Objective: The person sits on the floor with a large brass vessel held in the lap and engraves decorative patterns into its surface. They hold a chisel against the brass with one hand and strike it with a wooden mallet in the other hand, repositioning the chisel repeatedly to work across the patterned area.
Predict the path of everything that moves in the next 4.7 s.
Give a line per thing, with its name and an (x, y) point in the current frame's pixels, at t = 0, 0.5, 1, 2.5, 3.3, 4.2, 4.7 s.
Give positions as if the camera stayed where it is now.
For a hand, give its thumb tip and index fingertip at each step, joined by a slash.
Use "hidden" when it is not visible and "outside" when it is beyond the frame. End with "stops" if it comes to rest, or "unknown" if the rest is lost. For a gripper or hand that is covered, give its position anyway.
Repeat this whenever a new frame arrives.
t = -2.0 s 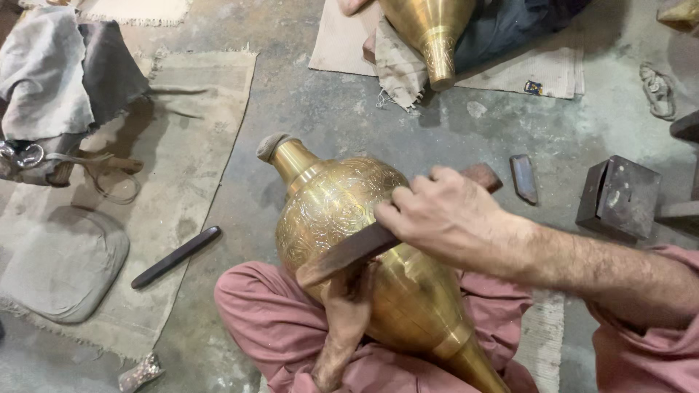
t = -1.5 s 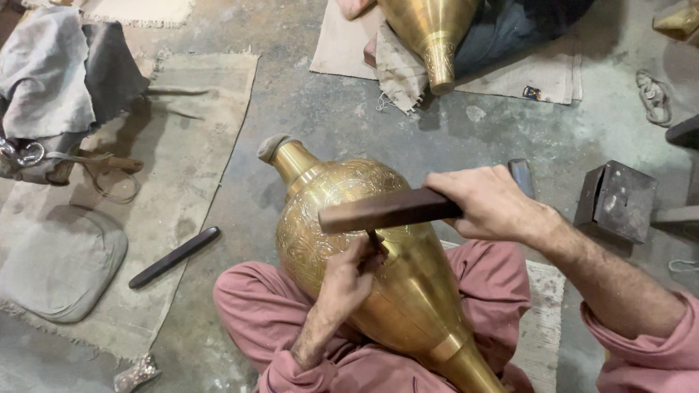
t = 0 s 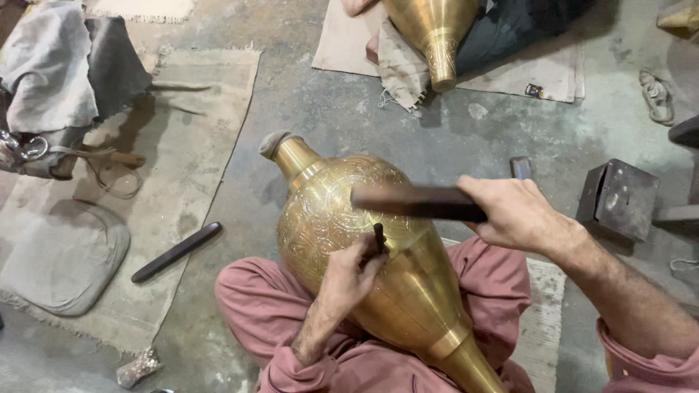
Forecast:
dark wooden mallet bar: (428, 202) (410, 191) (374, 189) (411, 208) (427, 185) (420, 187) (409, 218)
small metal engraving chisel: (380, 239) (364, 238) (362, 240) (369, 234) (375, 238) (376, 241) (355, 271)
left hand: (383, 255)/(382, 237) (371, 255)/(364, 231) (365, 259)/(362, 235) (375, 252)/(370, 228) (372, 258)/(371, 230) (375, 261)/(371, 232) (370, 269)/(355, 248)
right hand: (475, 216)/(462, 196) (438, 202)/(441, 187) (411, 202)/(408, 185) (441, 225)/(440, 207) (436, 215)/(445, 201) (436, 222)/(442, 201) (445, 205)/(430, 196)

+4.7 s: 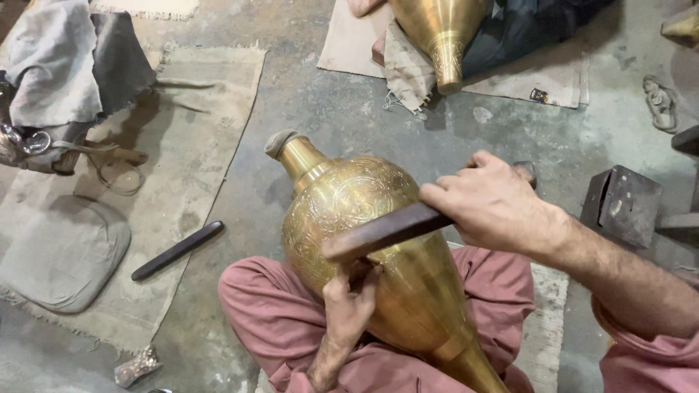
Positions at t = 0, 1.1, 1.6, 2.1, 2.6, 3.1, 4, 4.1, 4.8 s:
dark wooden mallet bar: (415, 221) (410, 211) (451, 216) (498, 262) (431, 243) (394, 217) (423, 192) (415, 194) (417, 232)
small metal engraving chisel: (358, 273) (361, 270) (388, 244) (410, 264) (356, 260) (357, 270) (373, 251) (373, 252) (391, 258)
left hand: (373, 271)/(359, 249) (376, 268)/(369, 255) (386, 265)/(389, 244) (385, 275)/(426, 259) (368, 271)/(362, 259) (372, 271)/(367, 263) (379, 270)/(374, 254) (377, 271)/(374, 253) (383, 272)/(390, 261)
right hand: (451, 208)/(436, 198) (426, 201)/(425, 194) (472, 232)/(465, 208) (466, 268)/(484, 250) (461, 255)/(458, 240) (414, 214)/(397, 200) (430, 229)/(442, 200) (426, 227)/(433, 196) (445, 238)/(447, 217)

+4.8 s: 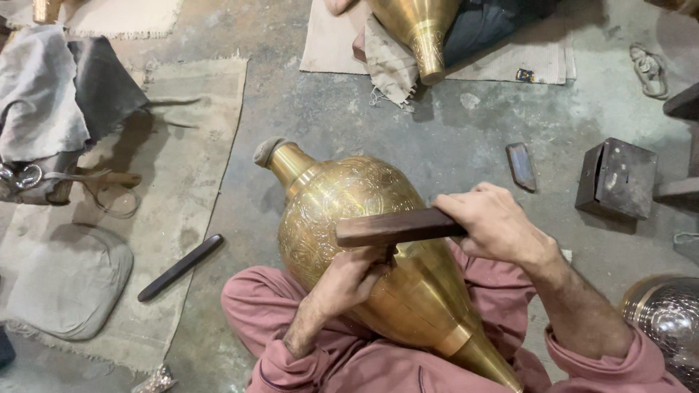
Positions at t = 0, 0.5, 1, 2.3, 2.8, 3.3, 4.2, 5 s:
dark wooden mallet bar: (413, 226) (438, 226) (431, 216) (445, 229) (434, 223) (419, 209) (412, 211) (460, 185)
small metal engraving chisel: (390, 254) (387, 252) (391, 252) (384, 258) (383, 242) (388, 245) (381, 248) (354, 218)
left hand: (383, 269)/(389, 258) (384, 270)/(389, 249) (387, 272)/(391, 254) (385, 272)/(384, 251) (386, 259)/(380, 230) (388, 266)/(387, 238) (382, 266)/(379, 241) (364, 236)/(354, 212)
right hand: (441, 230)/(441, 209) (446, 238)/(445, 214) (457, 238)/(447, 215) (469, 236)/(467, 213) (469, 238)/(465, 219) (447, 220)/(445, 196) (440, 218)/(433, 202) (448, 233)/(450, 206)

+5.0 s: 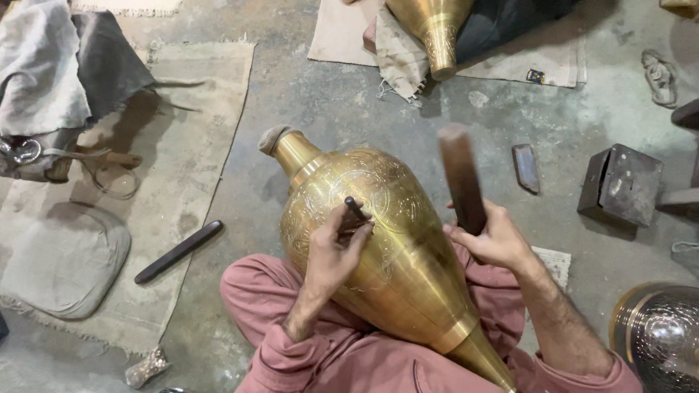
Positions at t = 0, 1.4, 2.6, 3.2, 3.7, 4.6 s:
dark wooden mallet bar: (464, 183) (446, 190) (501, 277) (471, 182) (470, 127) (394, 192)
small metal engraving chisel: (357, 211) (383, 203) (405, 250) (384, 205) (371, 207) (349, 262)
left hand: (366, 229)/(357, 205) (375, 224)/(387, 193) (377, 243)/(414, 246) (376, 224)/(388, 191) (371, 231)/(368, 202) (363, 243)/(352, 230)
right hand: (449, 230)/(453, 204) (472, 212)/(471, 194) (471, 244)/(481, 236) (461, 216)/(468, 199) (459, 180)/(463, 159) (399, 181)/(397, 164)

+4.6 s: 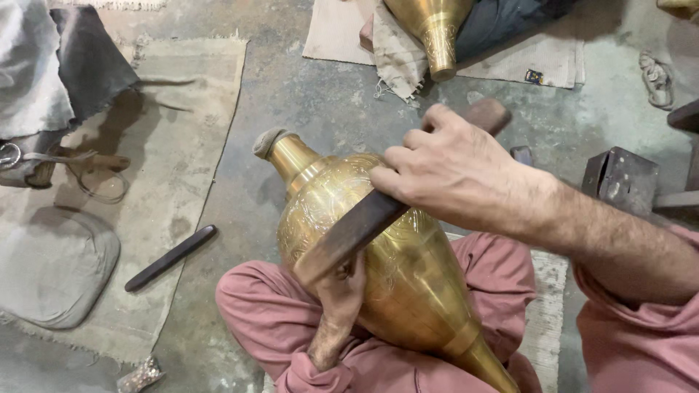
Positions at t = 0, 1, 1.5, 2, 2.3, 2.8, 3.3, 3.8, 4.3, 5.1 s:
dark wooden mallet bar: (395, 200) (449, 202) (470, 209) (504, 224) (448, 242) (472, 258) (507, 237) (508, 247) (479, 220) (425, 184)
small metal engraving chisel: (347, 267) (378, 210) (392, 223) (400, 232) (392, 223) (404, 244) (406, 237) (408, 241) (395, 226) (367, 217)
left hand: (362, 248)/(351, 235) (377, 232)/(384, 200) (382, 242)/(395, 214) (383, 248)/(406, 226) (384, 246)/(399, 217) (378, 252)/(413, 239) (384, 247)/(414, 231) (383, 248)/(413, 236) (380, 244)/(399, 220) (363, 238)/(366, 210)
right hand: (401, 189)/(399, 172) (469, 227)/(471, 208) (472, 223)/(475, 205) (479, 255)/(483, 236) (469, 268)/(470, 241) (468, 274)/(483, 260) (467, 264)/(480, 249) (470, 263)/(479, 244) (468, 245)/(475, 234) (457, 201)/(452, 181)

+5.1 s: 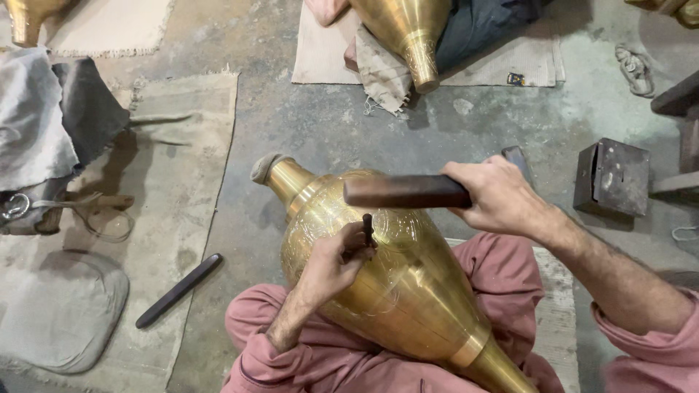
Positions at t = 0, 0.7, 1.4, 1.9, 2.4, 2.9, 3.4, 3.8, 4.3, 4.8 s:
dark wooden mallet bar: (421, 192) (436, 216) (422, 194) (460, 193) (500, 204) (491, 230) (464, 259) (471, 266) (489, 242) (481, 259)
small metal engraving chisel: (368, 230) (387, 237) (381, 226) (389, 229) (393, 235) (401, 242) (404, 255) stops
left hand: (366, 252)/(366, 223) (379, 258)/(387, 239) (376, 247)/(381, 219) (381, 251)/(390, 220) (383, 254)/(395, 229) (387, 258)/(406, 236) (382, 266)/(413, 247) (381, 266)/(404, 253) (382, 263)/(409, 245) (381, 264)/(408, 251)
right hand: (454, 206)/(447, 187) (463, 228)/(457, 207) (442, 210)/(442, 196) (448, 220)/(451, 207) (466, 237)/(474, 224) (468, 256)/(477, 243) (470, 267)/(479, 244) (469, 270)/(474, 254) (476, 263)/(485, 246) (475, 263)/(492, 245)

